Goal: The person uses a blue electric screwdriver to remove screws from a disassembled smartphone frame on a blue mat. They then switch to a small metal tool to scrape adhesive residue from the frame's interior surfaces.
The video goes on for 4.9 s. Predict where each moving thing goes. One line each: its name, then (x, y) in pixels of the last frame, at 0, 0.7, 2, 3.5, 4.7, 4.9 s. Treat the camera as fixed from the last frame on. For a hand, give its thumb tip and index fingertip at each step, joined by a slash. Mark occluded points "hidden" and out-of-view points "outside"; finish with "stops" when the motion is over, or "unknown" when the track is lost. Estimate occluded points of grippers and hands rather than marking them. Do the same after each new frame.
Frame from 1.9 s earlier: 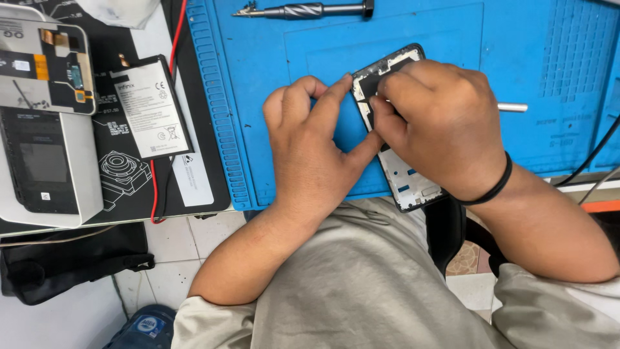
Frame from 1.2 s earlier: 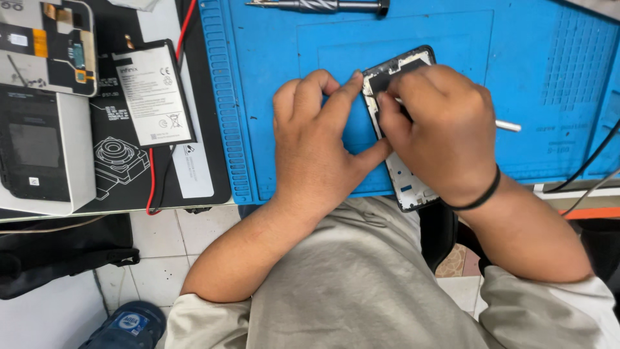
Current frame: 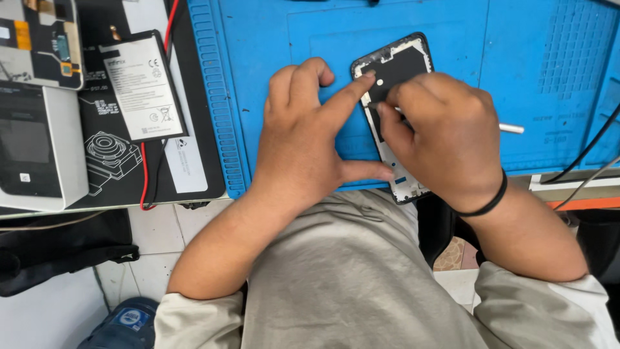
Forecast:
smartphone frame: (395, 116) (403, 115) (413, 114) (364, 82) (366, 68) (370, 73)
silver craft knife: (506, 127) (507, 153) (550, 172) (493, 47) (490, 44) (495, 57)
left hand: (380, 169)/(370, 80) (374, 167)/(375, 94) (372, 163)/(372, 91) (344, 124)/(340, 64) (341, 116)/(338, 58) (340, 117)/(340, 61)
right hand: (385, 111)/(400, 112) (386, 129)/(400, 131) (383, 167)/(441, 88) (356, 90)/(371, 84) (356, 97)/(372, 89) (355, 100)/(372, 94)

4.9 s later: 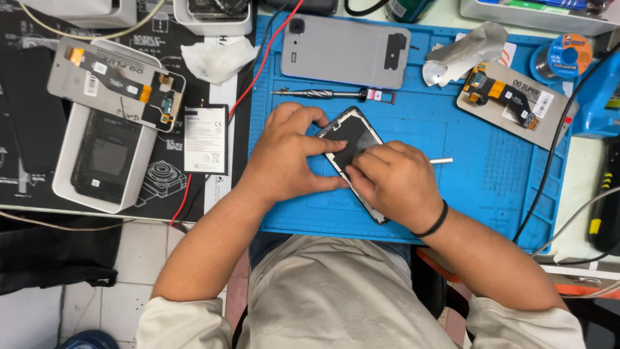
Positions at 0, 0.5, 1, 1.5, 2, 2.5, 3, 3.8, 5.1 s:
silver craft knife: (437, 161) (433, 166) (434, 165) (434, 163) (433, 168) (434, 168) (433, 173) (426, 167) (437, 185)
left hand: (337, 182)/(342, 146) (341, 157)/(337, 146) stops
right hand: (349, 172)/(360, 170) (349, 174)/(359, 173) (349, 170)/(359, 168) (348, 171)/(359, 170) (349, 173)/(359, 171) (350, 178)/(359, 176) (351, 177)/(360, 175) (344, 168)/(353, 166) (355, 184)/(365, 183)

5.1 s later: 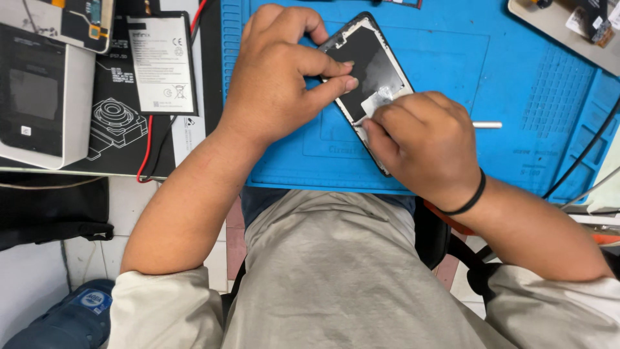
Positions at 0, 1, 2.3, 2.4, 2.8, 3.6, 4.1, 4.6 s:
smartphone frame: (376, 93) (378, 91) (376, 80) (375, 87) (377, 89) (378, 91) (379, 95) (376, 98)
silver craft knife: (480, 125) (483, 128) (475, 103) (479, 110) (489, 120) (494, 137) (482, 137) (485, 145)
right hand: (367, 126)/(381, 125) (370, 125)/(383, 123) (360, 108)/(378, 108) (364, 116)/(381, 115) (372, 132)/(386, 130) (374, 140)/(387, 138) (373, 136)/(387, 136) (372, 145)/(387, 147)

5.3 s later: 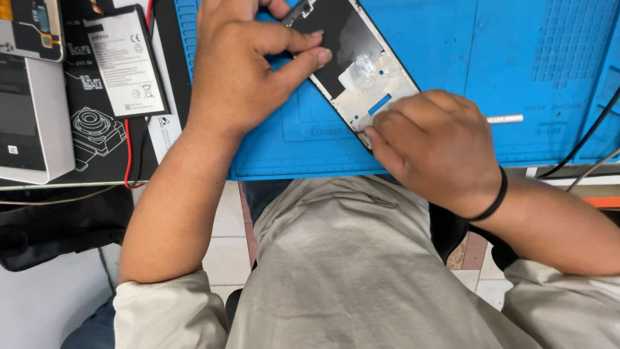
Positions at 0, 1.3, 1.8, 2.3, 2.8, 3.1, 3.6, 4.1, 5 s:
smartphone frame: (356, 70) (357, 69) (355, 72) (354, 69) (354, 74) (353, 72) (351, 71) (356, 76) (370, 80)
silver craft knife: (496, 120) (507, 131) (501, 127) (501, 126) (504, 115) (500, 121) (502, 115) (505, 114) (448, 107)
left hand: (321, 63)/(313, 46) (334, 90)/(306, 44) (332, 91)/(307, 43) (329, 86)/(302, 47) (328, 90)/(304, 51) (329, 87)/(301, 53) (325, 85)/(299, 48) (324, 74)/(308, 40) (387, 125)/(371, 117)
right hand: (363, 129)/(377, 128) (380, 145)/(391, 144) (380, 147)/(396, 148) (378, 144)/(393, 143) (379, 149)/(393, 147) (378, 147)/(394, 147) (379, 148)/(395, 147) (384, 146)/(397, 141) (419, 95)/(432, 98)

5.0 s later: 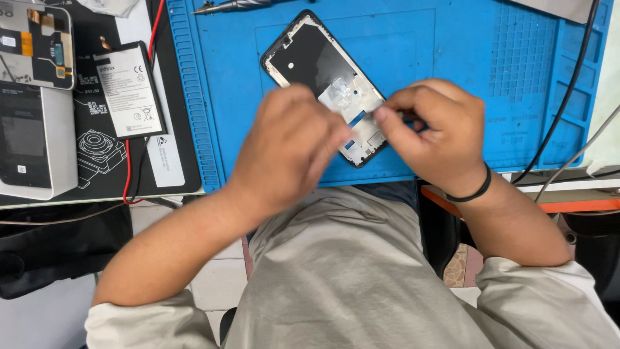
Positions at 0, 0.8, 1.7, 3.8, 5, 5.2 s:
smartphone frame: (331, 89) (331, 89) (324, 89) (340, 92) (344, 84) (341, 83)
silver craft knife: (407, 115) (417, 98) (410, 71) (452, 60) (433, 66) (430, 67)
black adhesive scrap: (342, 159) (342, 159) hidden hidden (388, 3) (388, 3)
left hand: (350, 132)/(336, 125) outside/(302, 11) (338, 193)/(341, 129) unknown
right hand: (381, 106)/(393, 108) (397, 88)/(410, 97) (396, 67)/(401, 70) (439, 46)/(444, 54) (418, 50)/(428, 59) (415, 57)/(423, 61)

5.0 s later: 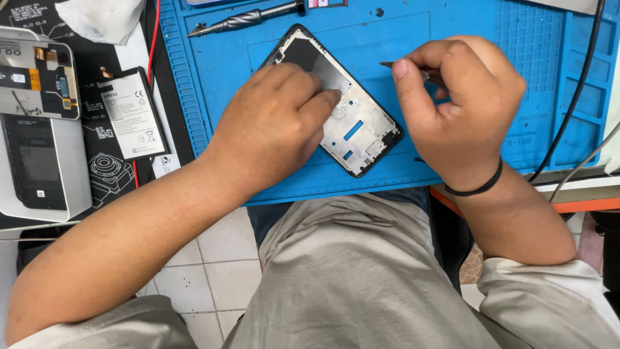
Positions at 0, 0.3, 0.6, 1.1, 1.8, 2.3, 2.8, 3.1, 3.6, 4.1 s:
smartphone frame: (331, 101) (329, 100) (325, 95) (312, 98) (298, 98) stops
silver craft knife: (426, 74) (423, 74) (467, 74) (482, 101) stops
left hand: (319, 117)/(338, 94) (314, 114)/(326, 98) (310, 114)/(318, 99) (310, 112)/(305, 72) (309, 118)/(286, 52) (308, 118)/(291, 58) (309, 120)/(294, 61) (309, 119)/(295, 62) stops
right hand: (405, 61)/(416, 70) (403, 68)/(411, 72) (443, 77)/(454, 77) (331, 130)/(325, 94) (329, 107)/(316, 78) (331, 104)/(331, 81) (334, 103)/(340, 88) (333, 102)/(342, 88) stops

